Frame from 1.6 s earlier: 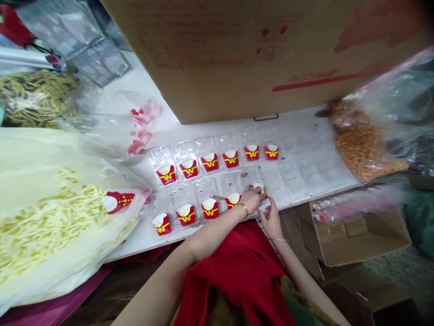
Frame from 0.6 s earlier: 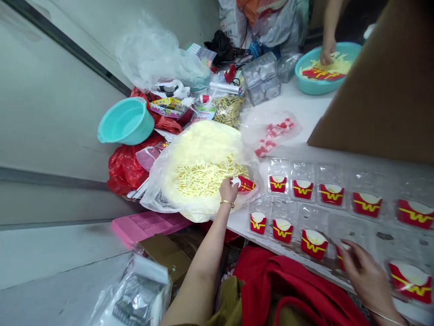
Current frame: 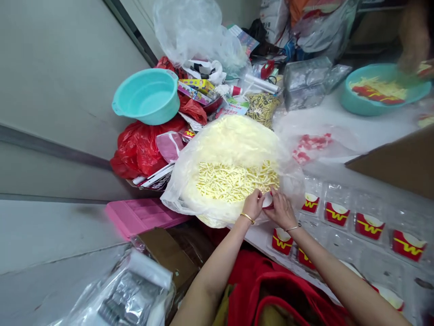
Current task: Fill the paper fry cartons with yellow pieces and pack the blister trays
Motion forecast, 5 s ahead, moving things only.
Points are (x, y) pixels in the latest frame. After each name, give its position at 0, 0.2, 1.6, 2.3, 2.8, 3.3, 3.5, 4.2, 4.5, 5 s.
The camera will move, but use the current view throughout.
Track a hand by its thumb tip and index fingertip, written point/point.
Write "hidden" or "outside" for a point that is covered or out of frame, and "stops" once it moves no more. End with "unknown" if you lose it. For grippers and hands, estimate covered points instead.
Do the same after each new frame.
red paper fry carton: (269, 199) (267, 196) (255, 194) (257, 197) (261, 197) (263, 195) (257, 194) (260, 197) (261, 196) (263, 194)
left hand: (265, 197)/(264, 198) (258, 192)/(257, 194) (242, 182)/(237, 185) (254, 195)/(255, 199) (253, 187)/(254, 192) (244, 173)/(240, 175) (242, 180)/(235, 185) (257, 196)/(258, 201) (250, 181)/(252, 177) (242, 176)/(240, 178)
right hand: (266, 207)/(272, 188) (265, 204)/(271, 188) (249, 199)/(257, 181) (255, 202)/(256, 186) (258, 202)/(263, 184) (259, 200)/(268, 182) (253, 198)/(261, 181) (257, 200)/(257, 185) (258, 201)/(265, 184) (259, 198)/(267, 181)

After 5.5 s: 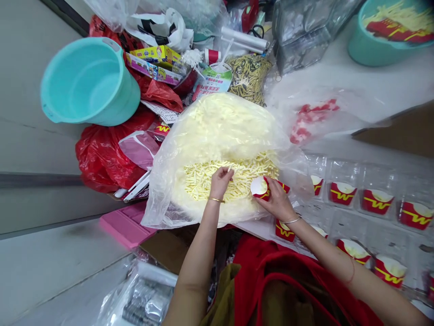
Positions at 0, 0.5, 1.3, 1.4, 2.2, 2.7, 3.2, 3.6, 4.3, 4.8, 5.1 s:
red paper fry carton: (260, 188) (254, 191) (257, 190) (257, 190) (291, 225) outside outside outside outside outside outside
left hand: (234, 171)/(232, 174) (246, 186)/(246, 184) (233, 173)/(233, 168) (225, 170)/(224, 167) (287, 227)/(287, 217) (421, 258)/(421, 246) outside outside outside (282, 193)/(276, 187) (266, 189)/(263, 186)
right hand: (257, 198)/(264, 177) (249, 198)/(254, 178) (254, 199)/(262, 178) (254, 199)/(262, 178) (278, 214)/(279, 197) (400, 249)/(411, 231) outside outside outside unknown

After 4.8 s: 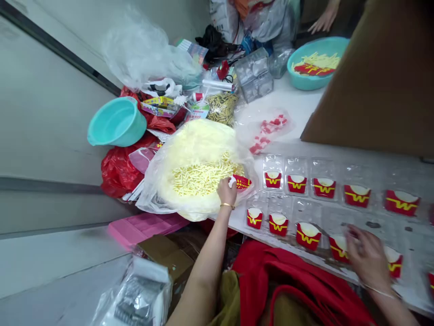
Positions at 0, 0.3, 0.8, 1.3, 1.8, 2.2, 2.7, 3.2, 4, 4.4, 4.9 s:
red paper fry carton: (422, 282) (388, 281) hidden hidden hidden hidden hidden hidden hidden hidden hidden
red paper fry carton: (235, 182) (236, 183) (222, 184) (242, 186) (221, 188) (218, 188) (222, 190) (226, 188) (220, 188) (224, 188) (229, 185)
left hand: (237, 183)/(234, 180) (230, 184)/(229, 181) (213, 182)/(213, 184) (225, 174)/(227, 173) (206, 175)/(206, 177) (209, 185)/(211, 184) (210, 182)/(212, 181) (206, 178)/(206, 181) (214, 185)/(216, 182) (220, 188)/(223, 190) (215, 172)/(214, 173)

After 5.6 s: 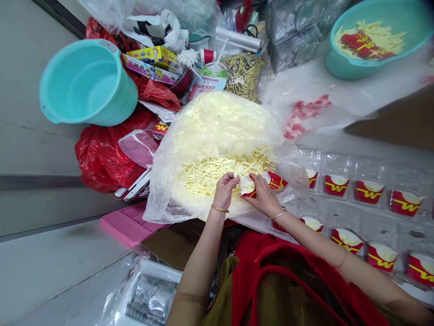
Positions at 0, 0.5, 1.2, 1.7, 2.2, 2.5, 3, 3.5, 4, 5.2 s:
red paper fry carton: (248, 187) (255, 183) (255, 191) (256, 199) (256, 200) (255, 198) (254, 194) (253, 192) (264, 198) outside
left hand: (240, 179)/(237, 179) (255, 187)/(257, 183) (250, 194)/(249, 194) (250, 199)/(249, 200) (252, 191)/(251, 186) (250, 183)/(249, 181) (250, 182)/(250, 182) (236, 179)/(229, 170) (266, 202)/(270, 196) outside
right hand: (243, 196)/(249, 175) (252, 190)/(255, 172) (248, 199)/(257, 177) (249, 208)/(259, 186) (249, 209)/(258, 187) (248, 208)/(257, 185) (248, 204)/(256, 180) (249, 201)/(259, 177) (263, 200)/(262, 184) outside

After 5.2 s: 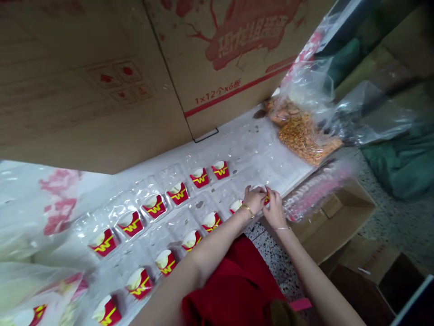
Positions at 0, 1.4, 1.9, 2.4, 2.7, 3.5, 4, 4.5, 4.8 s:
red paper fry carton: hidden (48, 313) (48, 313) (56, 321) outside outside outside outside outside
left hand: (266, 199)/(268, 201) (218, 248)/(218, 233) outside outside outside outside outside outside outside

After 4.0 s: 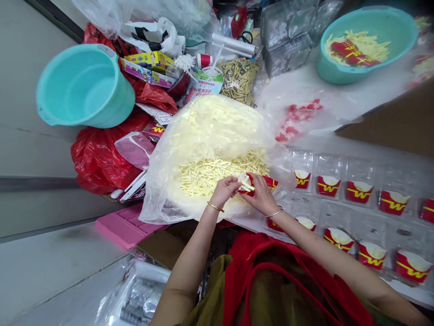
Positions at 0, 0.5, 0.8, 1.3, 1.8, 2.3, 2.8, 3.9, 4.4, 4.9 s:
red paper fry carton: (247, 185) (252, 189) (261, 188) (267, 185) (245, 186) (253, 188) (261, 182) (255, 193) (275, 200) outside
left hand: (241, 182)/(238, 185) (248, 189)/(248, 193) (258, 184)/(259, 190) (250, 167)/(249, 169) (235, 178)/(231, 182) (251, 187)/(250, 190) (249, 162)/(244, 166) (257, 194)/(253, 190) (296, 209)/(292, 206) outside
right hand: (243, 193)/(248, 174) (248, 196)/(249, 179) (257, 195)/(260, 178) (264, 192)/(273, 174) (244, 194)/(249, 175) (248, 195)/(250, 178) (258, 189)/(266, 172) (252, 203)/(253, 185) (283, 212)/(289, 193) outside

